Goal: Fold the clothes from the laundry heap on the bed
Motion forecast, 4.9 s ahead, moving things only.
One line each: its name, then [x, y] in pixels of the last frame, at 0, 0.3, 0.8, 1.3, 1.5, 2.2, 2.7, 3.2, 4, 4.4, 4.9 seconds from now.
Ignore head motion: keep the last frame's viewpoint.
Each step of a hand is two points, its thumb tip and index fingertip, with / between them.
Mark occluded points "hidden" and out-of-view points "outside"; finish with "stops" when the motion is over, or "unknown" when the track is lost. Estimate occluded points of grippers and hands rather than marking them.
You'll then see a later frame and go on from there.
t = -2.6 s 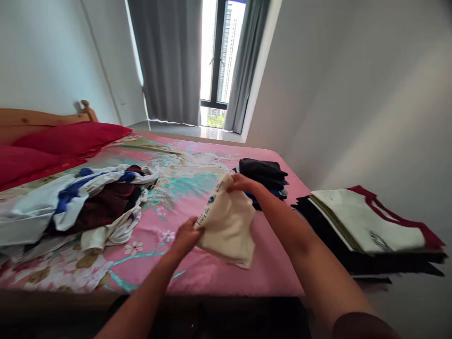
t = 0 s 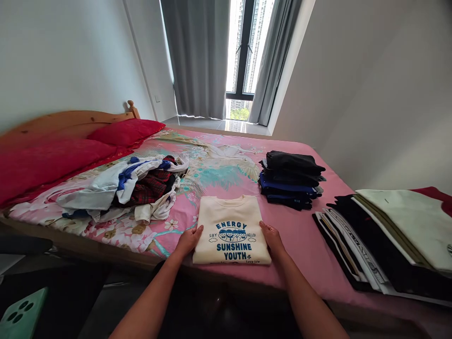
left hand: [202, 227]/[202, 238] [204, 242]/[202, 251] [201, 251]/[199, 259] [196, 252]/[194, 257] [207, 239]/[210, 235] [225, 240]/[221, 226] [223, 223]/[216, 210] [222, 215]/[216, 202] [232, 243]/[228, 229] [204, 235]/[202, 230] [213, 233]/[213, 231]
right hand: [261, 223]/[257, 229] [263, 245]/[262, 252] [266, 253]/[267, 262] [270, 253]/[270, 257] [258, 242]/[256, 236] [240, 239]/[240, 227] [238, 223]/[244, 211] [241, 212]/[248, 201] [235, 238]/[237, 225] [263, 240]/[267, 233] [258, 236]/[253, 230]

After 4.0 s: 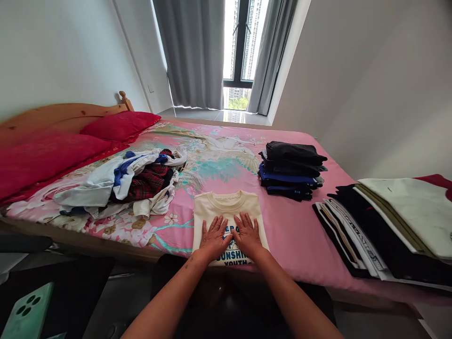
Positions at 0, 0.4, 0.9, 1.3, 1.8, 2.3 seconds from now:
cream printed T-shirt: [229, 229] [229, 231] [229, 231] [224, 242] stops
left hand: [231, 237]/[228, 222] [204, 229]/[201, 224] [212, 227]/[212, 225] [199, 225]/[200, 225] [213, 262]/[210, 252] [219, 261]/[211, 250]
right hand: [234, 231]/[236, 218] [263, 233]/[266, 225] [257, 229]/[253, 222] [250, 257]/[243, 243] [249, 255]/[243, 246] [261, 223]/[260, 218]

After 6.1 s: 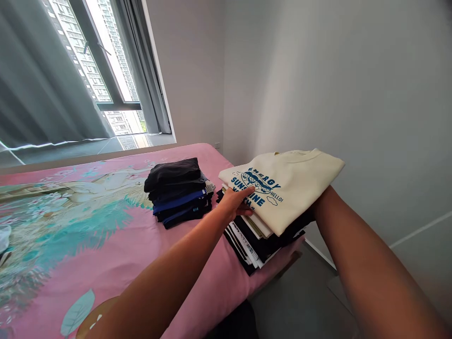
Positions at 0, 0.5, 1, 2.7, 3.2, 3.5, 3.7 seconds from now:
cream printed T-shirt: [282, 186] [271, 196] stops
left hand: [258, 188]/[251, 189] [246, 168]/[250, 163] [265, 200]/[254, 180] unknown

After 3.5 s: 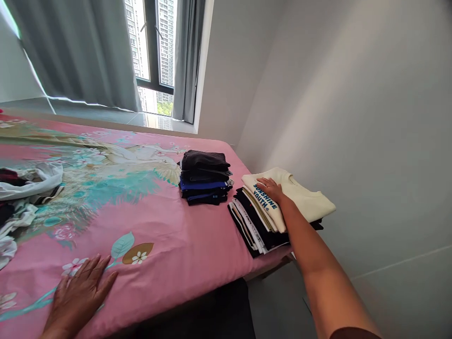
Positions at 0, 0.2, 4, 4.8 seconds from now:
left hand: [110, 274]/[108, 258] [111, 276]/[107, 260] outside [127, 297]/[134, 298]

